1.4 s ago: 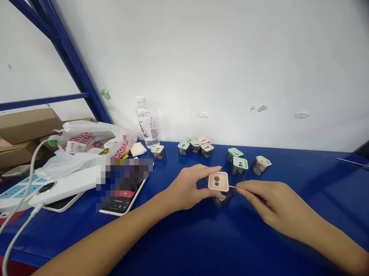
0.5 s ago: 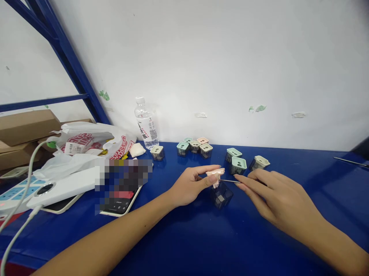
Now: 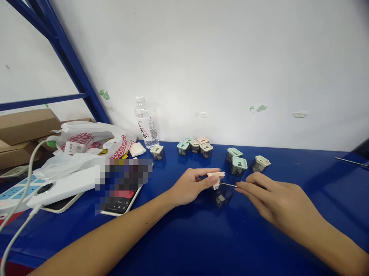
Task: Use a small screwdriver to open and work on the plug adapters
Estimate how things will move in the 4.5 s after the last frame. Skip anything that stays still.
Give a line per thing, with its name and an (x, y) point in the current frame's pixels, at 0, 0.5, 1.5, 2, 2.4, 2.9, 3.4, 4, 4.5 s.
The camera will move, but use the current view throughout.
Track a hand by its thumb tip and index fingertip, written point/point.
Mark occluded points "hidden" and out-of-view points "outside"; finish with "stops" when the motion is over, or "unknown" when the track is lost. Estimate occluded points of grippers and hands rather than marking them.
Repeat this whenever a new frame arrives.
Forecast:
small screwdriver: (232, 186) (233, 186) (230, 188) (230, 189) (233, 193) (231, 190) (230, 184) stops
left hand: (221, 177)/(224, 173) (220, 177)/(224, 172) (220, 177)/(224, 167) (221, 179)/(222, 166) (223, 183)/(225, 167) (225, 180)/(228, 171) stops
right hand: (243, 189)/(238, 187) (240, 189)/(242, 192) (240, 193)/(236, 195) (239, 193)/(235, 201) (235, 195)/(241, 211) (236, 192)/(248, 215) (252, 194)/(234, 186) (237, 188)/(246, 201) (241, 185)/(238, 188)

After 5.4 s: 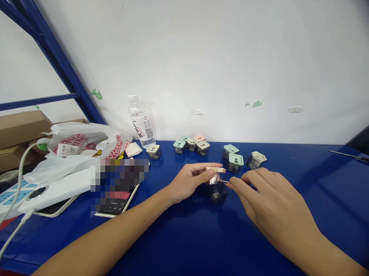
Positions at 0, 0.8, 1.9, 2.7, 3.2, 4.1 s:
pink two-hole adapter top: (215, 172) (212, 168) (222, 189) (225, 191) (226, 201) (226, 190)
left hand: (218, 170)/(222, 166) (214, 167)/(216, 160) (225, 189)/(230, 182) (222, 190)/(230, 180) (227, 197)/(233, 182) (221, 186)/(230, 162)
right hand: (240, 183)/(236, 189) (245, 188)/(230, 190) (239, 190)/(230, 194) (227, 204)/(225, 195) (231, 206)/(233, 207) (229, 201)/(224, 193)

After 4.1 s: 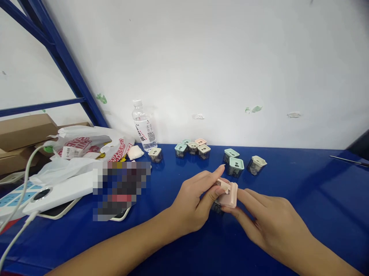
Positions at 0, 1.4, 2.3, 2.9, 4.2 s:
small screwdriver: hidden hidden (240, 185) (233, 206) (233, 212)
pink two-hole adapter top: (227, 193) (233, 191) (216, 191) (217, 207) (218, 212)
left hand: (223, 189)/(231, 166) (249, 233)/(225, 184) (225, 200)/(212, 180) (238, 233)/(218, 196) (244, 248)/(223, 205)
right hand: (230, 204)/(225, 196) (238, 202)/(231, 202) (242, 193)/(239, 201) (244, 203)/(241, 214) (252, 212)/(239, 222)

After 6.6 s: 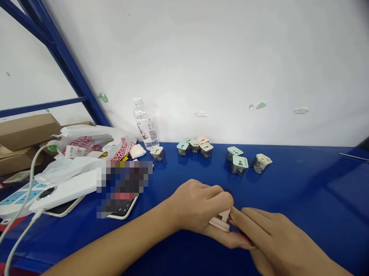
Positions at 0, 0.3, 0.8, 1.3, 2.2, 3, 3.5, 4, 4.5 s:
small screwdriver: hidden hidden (222, 209) (229, 202) (227, 203) (222, 199) (218, 196) (232, 196) (242, 191)
pink two-hole adapter top: (221, 220) (221, 222) (210, 209) (207, 198) (219, 206) (217, 206) (213, 204) (211, 191) (224, 190)
left hand: (250, 237)/(221, 211) (251, 243)/(224, 212) (246, 240)/(215, 212) (226, 202)/(210, 193) (224, 199)/(222, 194) (222, 202)/(219, 201) (218, 204)/(214, 203) (230, 203)/(211, 185) (222, 177)/(220, 180)
right hand: (257, 228)/(232, 230) (259, 232)/(231, 230) (254, 217)/(223, 214) (251, 206)/(223, 196) (266, 220)/(231, 201) (264, 222)/(228, 202) (263, 216)/(227, 202) (243, 201)/(228, 197) (225, 189)/(225, 203)

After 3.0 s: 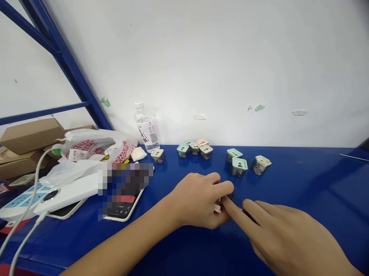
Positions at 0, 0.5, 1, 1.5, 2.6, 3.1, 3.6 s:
small screwdriver: (222, 200) (218, 198) (231, 197) (241, 192) (234, 179) (234, 181) (231, 187)
pink two-hole adapter top: (217, 207) (212, 205) (211, 193) (223, 191) (233, 191) (233, 194) (229, 178)
dark translucent adapter shell: (224, 196) (224, 196) (224, 196) (224, 196) (225, 201) (227, 201) (229, 188)
left hand: (222, 204)/(219, 202) (218, 205)/(214, 204) (230, 204)/(210, 186) (221, 178)/(220, 182) (222, 179)/(229, 181) (230, 214)/(233, 197) (218, 190)/(218, 182)
right hand: (263, 223)/(228, 204) (262, 217)/(226, 203) (242, 202)/(228, 198) (225, 191)/(225, 205) (226, 187)/(241, 204) (226, 185)/(247, 199) (231, 187)/(223, 173)

